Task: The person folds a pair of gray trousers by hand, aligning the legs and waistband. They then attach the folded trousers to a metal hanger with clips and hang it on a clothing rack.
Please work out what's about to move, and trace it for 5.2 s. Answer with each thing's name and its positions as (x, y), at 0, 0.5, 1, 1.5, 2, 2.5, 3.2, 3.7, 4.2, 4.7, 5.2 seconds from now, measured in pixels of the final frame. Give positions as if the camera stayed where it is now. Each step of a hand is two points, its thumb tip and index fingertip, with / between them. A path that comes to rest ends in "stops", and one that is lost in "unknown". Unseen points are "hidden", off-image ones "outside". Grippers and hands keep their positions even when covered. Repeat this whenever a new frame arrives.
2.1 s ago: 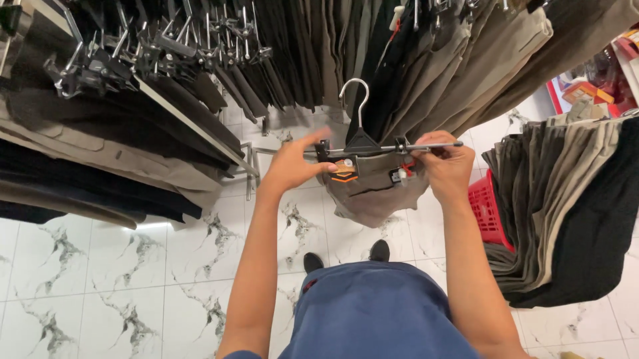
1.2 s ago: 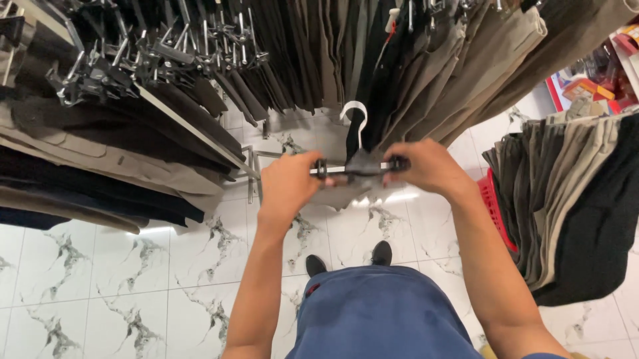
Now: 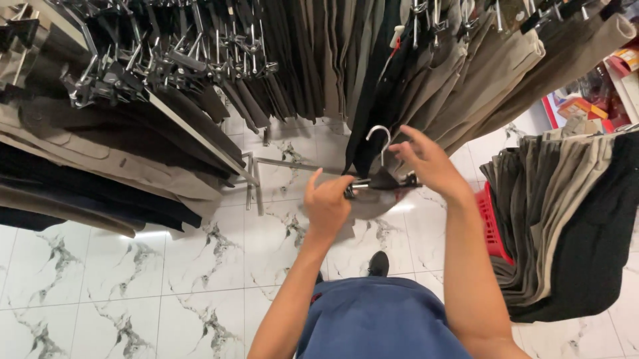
gray trousers: (373, 201) (367, 198) (401, 200) (402, 204) (381, 193) (370, 198) (388, 196) (384, 182) (384, 186) (387, 188) (384, 183)
metal clip hanger with trousers: (383, 179) (371, 186) (435, 168) (439, 167) (412, 169) (382, 173) (433, 162) (434, 156) (431, 153) (432, 157) (420, 158)
left hand: (352, 185)/(353, 182) (339, 195)/(347, 179) (337, 217)/(334, 198) (320, 284)/(320, 279) (318, 286)/(320, 287) (314, 290)/(317, 291) stops
right hand: (397, 149)/(397, 131) (390, 167)/(389, 176) (457, 140)/(451, 154) (475, 139)/(461, 160) (449, 140)/(436, 158) (413, 146)/(404, 160) (458, 132)/(445, 149) (465, 128)/(450, 141) (470, 122)/(452, 137) (472, 127)/(455, 141) (458, 132)/(443, 146)

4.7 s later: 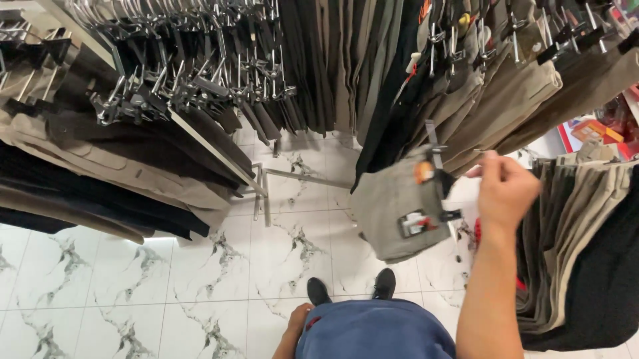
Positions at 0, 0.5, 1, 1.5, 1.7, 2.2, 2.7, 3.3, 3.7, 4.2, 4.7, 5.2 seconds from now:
gray trousers: (397, 209) (394, 205) (391, 208) (390, 206) (402, 208) (378, 233) (357, 248) (320, 229) (295, 194) (338, 252) (330, 265) (332, 240)
metal clip hanger with trousers: (444, 182) (432, 182) (422, 183) (414, 182) (450, 182) (379, 195) (357, 214) (315, 202) (319, 202) (326, 215) (332, 217) (320, 213)
left hand: (312, 308)/(318, 310) (315, 308)/(319, 310) (316, 310)/(320, 310) (316, 308)/(320, 312) (326, 292)/(318, 305) (371, 184)/(383, 185) (346, 189)/(352, 188) (297, 199)/(318, 207) (301, 200)/(315, 211) (301, 203)/(319, 216) (315, 202)/(330, 213) (306, 200)/(322, 209)
right hand: (486, 153)/(468, 167) (472, 157)/(456, 171) (461, 157)/(446, 170) (450, 156)/(437, 173) (467, 155)/(454, 171) (394, 184)/(408, 169) (386, 207)/(388, 177) (422, 278)/(420, 273) (440, 313)/(436, 313) (434, 302)/(430, 301) (438, 314)/(433, 310) (440, 303)/(436, 303)

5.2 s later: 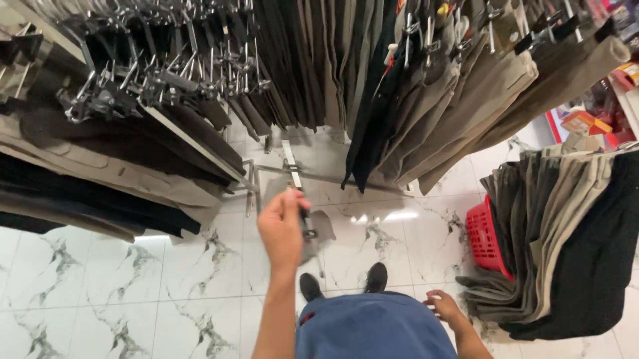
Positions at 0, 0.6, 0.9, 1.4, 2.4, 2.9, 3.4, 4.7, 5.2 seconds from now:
gray trousers: (313, 231) (362, 206) (376, 171) (393, 151) (304, 226) (261, 149) (296, 125) (290, 44) (306, 73)
metal clip hanger with trousers: (302, 204) (307, 205) (304, 197) (322, 186) (306, 187) (301, 170) (323, 99) (312, 34) (312, 34)
left hand: (287, 192)/(304, 201) (289, 191)/(301, 191) (280, 186)/(297, 191) (302, 183)/(317, 190) (299, 171)/(313, 173) (300, 158)/(310, 154) (303, 169)/(298, 147) (319, 120)/(314, 110) (313, 124)/(308, 117)
right hand: (429, 294)/(425, 294) (448, 294)/(443, 294) (465, 279)/(458, 283) (457, 267)/(453, 272) (355, 201)/(352, 195) (299, 182)/(308, 186) (313, 98)/(326, 95) (339, 50)/(328, 46) (350, 132)/(347, 117)

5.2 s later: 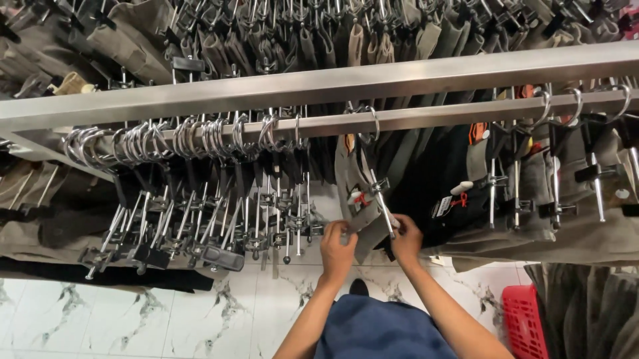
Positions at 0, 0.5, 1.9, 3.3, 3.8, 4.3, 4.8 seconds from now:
gray trousers: (359, 204) (355, 211) (359, 211) (347, 224) (359, 221) (406, 220) (400, 240)
metal clip hanger with trousers: (371, 165) (371, 165) (371, 165) (371, 165) (397, 166) (482, 165) (468, 167)
left hand: (354, 233)/(350, 225) (328, 241)/(329, 232) (332, 239)/(334, 235) (283, 342)/(283, 347) (289, 334)/(290, 335) (278, 336)/(281, 337) (285, 336)/(287, 337)
right hand: (392, 233)/(390, 217) (383, 241)/(381, 229) (391, 246)/(384, 237) (400, 161)/(403, 151) (407, 128)/(404, 143) (501, 118)/(496, 132) (320, 166)/(320, 157)

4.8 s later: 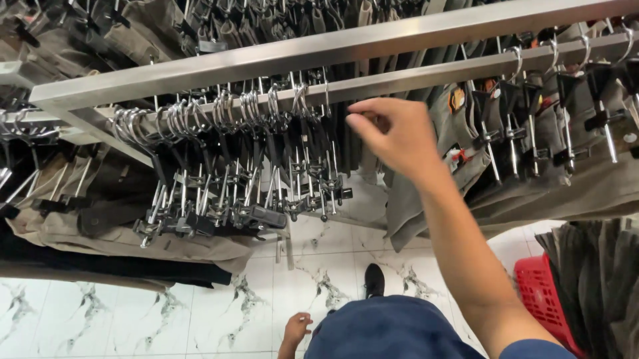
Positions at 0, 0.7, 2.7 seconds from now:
empty metal clip hanger: (332, 145) (390, 121) (432, 96)
left hand: (311, 313)/(313, 315) (314, 321)/(317, 324) outside
right hand: (353, 118)/(351, 111) (393, 98)/(390, 101) (449, 350)/(446, 343)

